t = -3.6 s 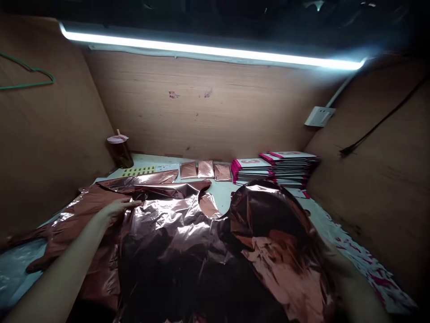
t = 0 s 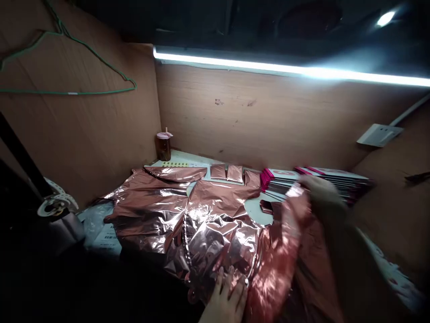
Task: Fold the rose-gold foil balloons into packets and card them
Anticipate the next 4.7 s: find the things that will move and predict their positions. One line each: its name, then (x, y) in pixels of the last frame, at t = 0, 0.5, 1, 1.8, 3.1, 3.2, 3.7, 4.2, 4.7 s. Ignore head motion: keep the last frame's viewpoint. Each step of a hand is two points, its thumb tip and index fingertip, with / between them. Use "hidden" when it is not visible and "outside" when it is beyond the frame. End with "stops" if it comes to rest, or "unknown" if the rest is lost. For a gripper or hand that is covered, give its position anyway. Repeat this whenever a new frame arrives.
rose-gold foil balloon: (232, 247) (223, 247) (230, 264) (226, 234) (225, 252) (224, 251) (230, 250) (232, 248) (228, 256)
left hand: (242, 308)/(250, 290) (238, 298)/(245, 290) outside/(203, 307) (193, 236)/(193, 221) (189, 246)/(194, 252) (188, 239)/(192, 244) (226, 262)/(228, 242) (226, 263)/(225, 239) (227, 273)/(223, 254)

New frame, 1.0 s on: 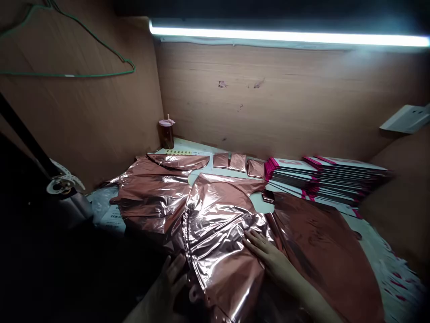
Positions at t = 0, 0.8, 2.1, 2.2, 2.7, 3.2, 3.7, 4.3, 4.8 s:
rose-gold foil balloon: (225, 247) (223, 220) (220, 235) (220, 235) (226, 234) (229, 233) (224, 239) (230, 256) (225, 268)
left hand: (192, 304)/(195, 280) (191, 219)/(192, 206) (186, 228)/(190, 233) (185, 222)/(189, 226) (221, 245)/(225, 226) (221, 246)/(221, 224) (221, 254)/(219, 238) (220, 248)/(220, 229) (217, 240)/(225, 240)
right hand: (257, 253)/(241, 240) (253, 226)/(253, 232) (258, 253)/(256, 255) (254, 242)/(254, 246) (256, 233)/(257, 236) (248, 237)/(253, 222) (227, 222)/(221, 219) (230, 265)/(224, 248) (243, 278)/(224, 260)

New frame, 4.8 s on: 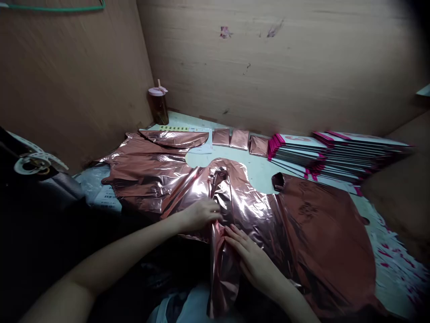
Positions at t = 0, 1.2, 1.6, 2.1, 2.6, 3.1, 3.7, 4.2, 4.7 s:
rose-gold foil balloon: (224, 242) (224, 248) (227, 233) (227, 238) (230, 213) (225, 216) (220, 219) (258, 140) hidden
left hand: (216, 218)/(224, 217) (211, 275)/(227, 244) (218, 240)/(223, 235) (220, 240)/(227, 236) (218, 209)/(215, 194) (217, 218)/(221, 207) (221, 210)/(220, 209) (177, 202)/(174, 191) (126, 184)/(109, 182)
right hand: (241, 251)/(223, 236) (227, 280)/(226, 239) (235, 257)/(226, 237) (234, 254)/(226, 237) (242, 210)/(242, 212) (222, 205)/(225, 190) (218, 229)/(221, 204) (256, 145)/(258, 137) unknown

